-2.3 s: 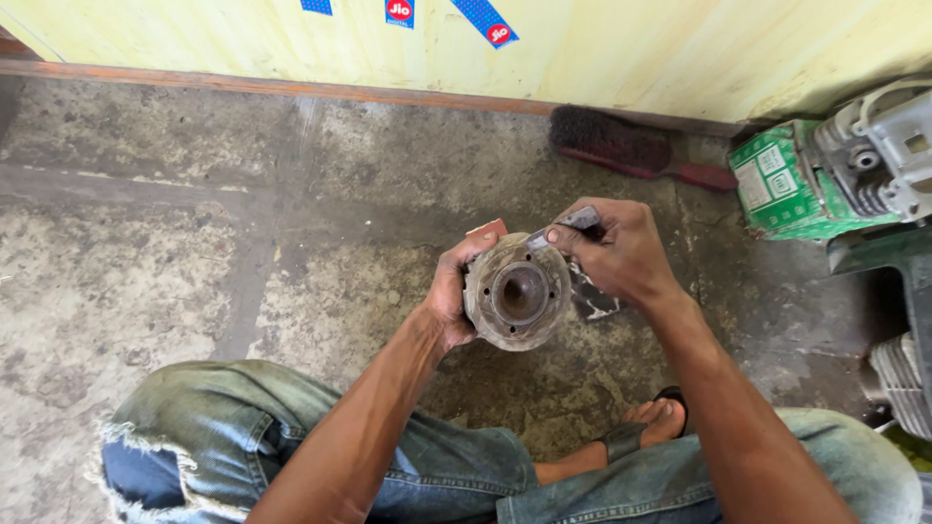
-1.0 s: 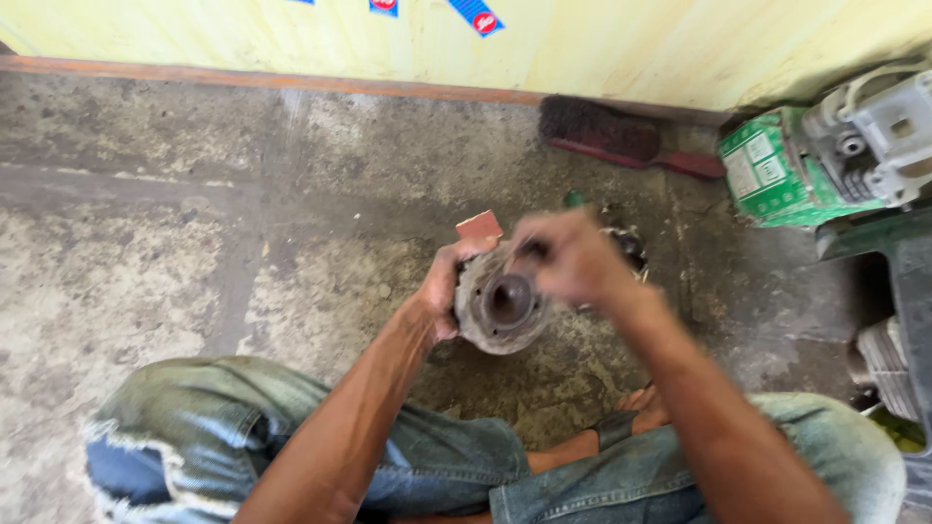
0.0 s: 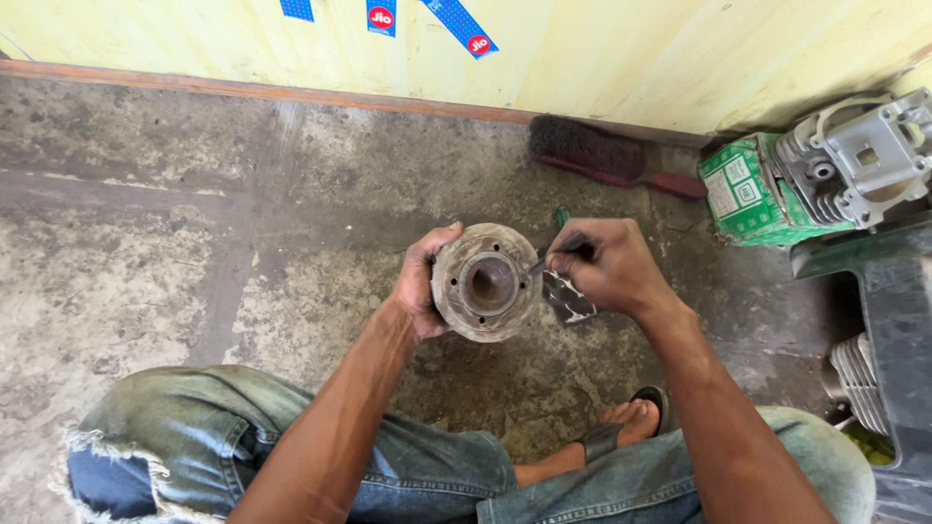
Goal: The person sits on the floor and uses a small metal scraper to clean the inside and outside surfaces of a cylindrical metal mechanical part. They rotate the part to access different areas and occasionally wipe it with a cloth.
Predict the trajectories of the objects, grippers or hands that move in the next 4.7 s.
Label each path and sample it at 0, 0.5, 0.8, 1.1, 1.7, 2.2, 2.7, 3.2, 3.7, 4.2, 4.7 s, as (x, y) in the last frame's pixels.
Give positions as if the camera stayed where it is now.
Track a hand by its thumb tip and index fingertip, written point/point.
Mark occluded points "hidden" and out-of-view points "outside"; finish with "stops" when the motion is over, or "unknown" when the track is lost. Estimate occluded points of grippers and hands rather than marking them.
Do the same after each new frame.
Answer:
round finned metal cylinder head: (486, 282) (492, 296) (492, 296) (491, 290) (487, 280) (483, 263) (481, 257) (480, 246) (480, 250) (507, 275) (506, 291)
small flat metal scraper: (559, 252) (537, 242) (541, 242) (548, 236) (554, 231) (526, 264) (536, 254) (554, 233) (482, 288) (557, 240) (524, 247)
left hand: (455, 222)/(497, 236) (477, 236)/(506, 266) (481, 237)/(509, 267) (478, 231)/(494, 245) (470, 226)/(488, 225) (452, 214)/(487, 222) (433, 211)/(475, 215) (428, 216)/(470, 211) (433, 222)/(472, 214) (432, 217)/(491, 241) (467, 224)/(514, 256)
right hand: (550, 259)/(551, 252) (539, 260)/(525, 259) (543, 260)/(539, 260) (544, 259)/(544, 264) (542, 245)/(541, 248) (526, 262)/(528, 269) (541, 247)/(538, 252) (543, 241)/(536, 244) (498, 269)/(495, 274) (547, 232)/(551, 244) (522, 256)/(534, 242)

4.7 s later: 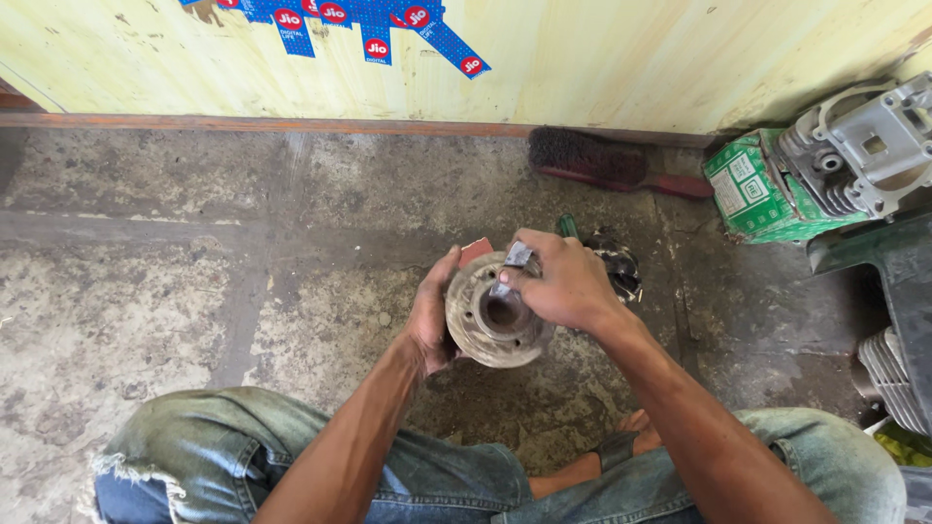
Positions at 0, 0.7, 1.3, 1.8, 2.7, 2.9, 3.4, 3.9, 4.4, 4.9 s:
round finned metal cylinder head: (497, 311) (489, 321) (494, 324) (487, 337) (500, 332) (485, 339) (485, 343) (477, 331) (465, 275) (460, 266)
small flat metal scraper: (511, 268) (509, 279) (522, 258) (507, 291) (522, 264) (501, 301) (501, 305) (495, 307) (511, 276) (498, 275)
left hand: (453, 249)/(504, 277) (462, 260)/(501, 276) (474, 266)/(503, 279) (480, 275)/(505, 291) (483, 282)/(504, 291) (481, 277)/(505, 289) (474, 278)/(506, 293) (470, 272)/(498, 287) (431, 250)/(456, 239) (423, 254)/(439, 238)
right hand: (509, 277)/(521, 262) (494, 290)/(490, 285) (514, 269)/(507, 264) (497, 305)/(496, 296) (516, 283)/(512, 273) (497, 316)/(493, 301) (495, 321)/(489, 311) (507, 320)/(493, 317) (503, 274)/(504, 283) (489, 269)/(489, 276)

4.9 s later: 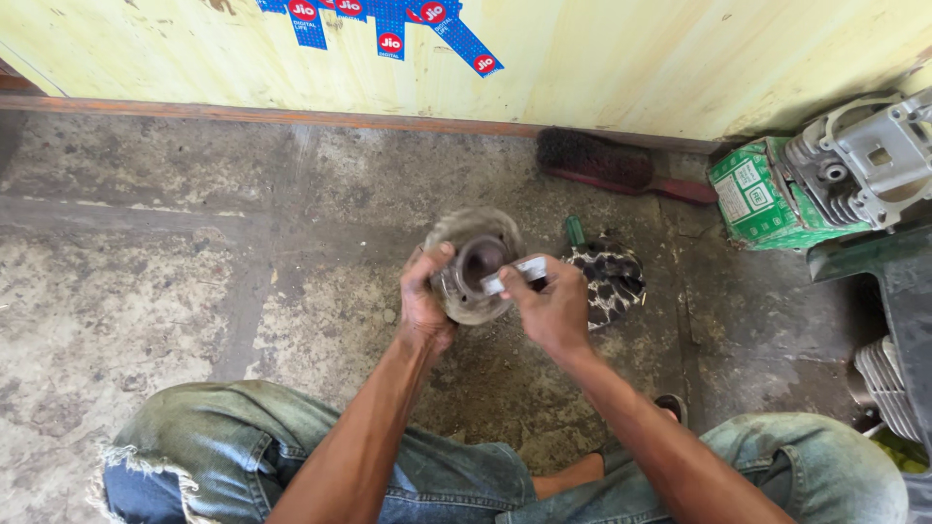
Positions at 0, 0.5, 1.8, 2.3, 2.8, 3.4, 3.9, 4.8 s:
small flat metal scraper: (514, 275) (549, 257) (552, 262) (529, 264) (506, 283) (507, 276) (525, 283) (515, 287)
left hand: (442, 252)/(455, 236) (430, 247)/(453, 233) (436, 254)/(440, 238) (441, 251)/(437, 238) (450, 253)/(443, 239) (451, 253)/(439, 251) (457, 259)/(445, 258) (462, 264)/(448, 254)
right hand: (505, 268)/(504, 275) (547, 254)/(541, 257) (543, 258)/(539, 259) (524, 264)/(518, 265) (503, 284)/(499, 291) (502, 277)/(495, 284) (520, 293)/(510, 298) (520, 291)/(512, 293)

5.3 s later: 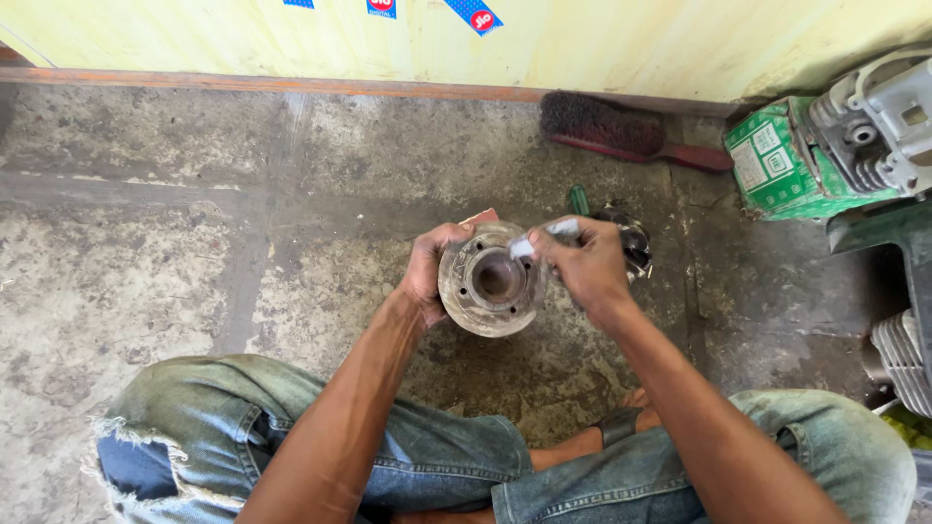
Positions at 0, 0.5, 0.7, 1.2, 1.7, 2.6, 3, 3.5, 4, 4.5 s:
small flat metal scraper: (542, 239) (508, 261) (501, 277) (495, 282) (496, 267) (492, 265) (486, 292) (500, 280) (496, 257) (486, 285)
left hand: (464, 226)/(496, 223) (471, 226)/(503, 244) (459, 221)/(499, 237) (468, 233)/(498, 245) (475, 244)/(501, 252) (472, 238)/(495, 249) (470, 245)/(489, 253) (472, 245)/(485, 251) (471, 243)/(492, 252) (473, 245)/(480, 257)
right hand: (533, 238)/(531, 241) (503, 267)/(498, 258) (500, 280)/(493, 273) (488, 289)/(491, 277) (486, 272)/(489, 265) (507, 263)/(495, 259) (503, 291)/(488, 288) (506, 269)/(494, 271) (511, 248)/(503, 247) (498, 279)/(484, 284)

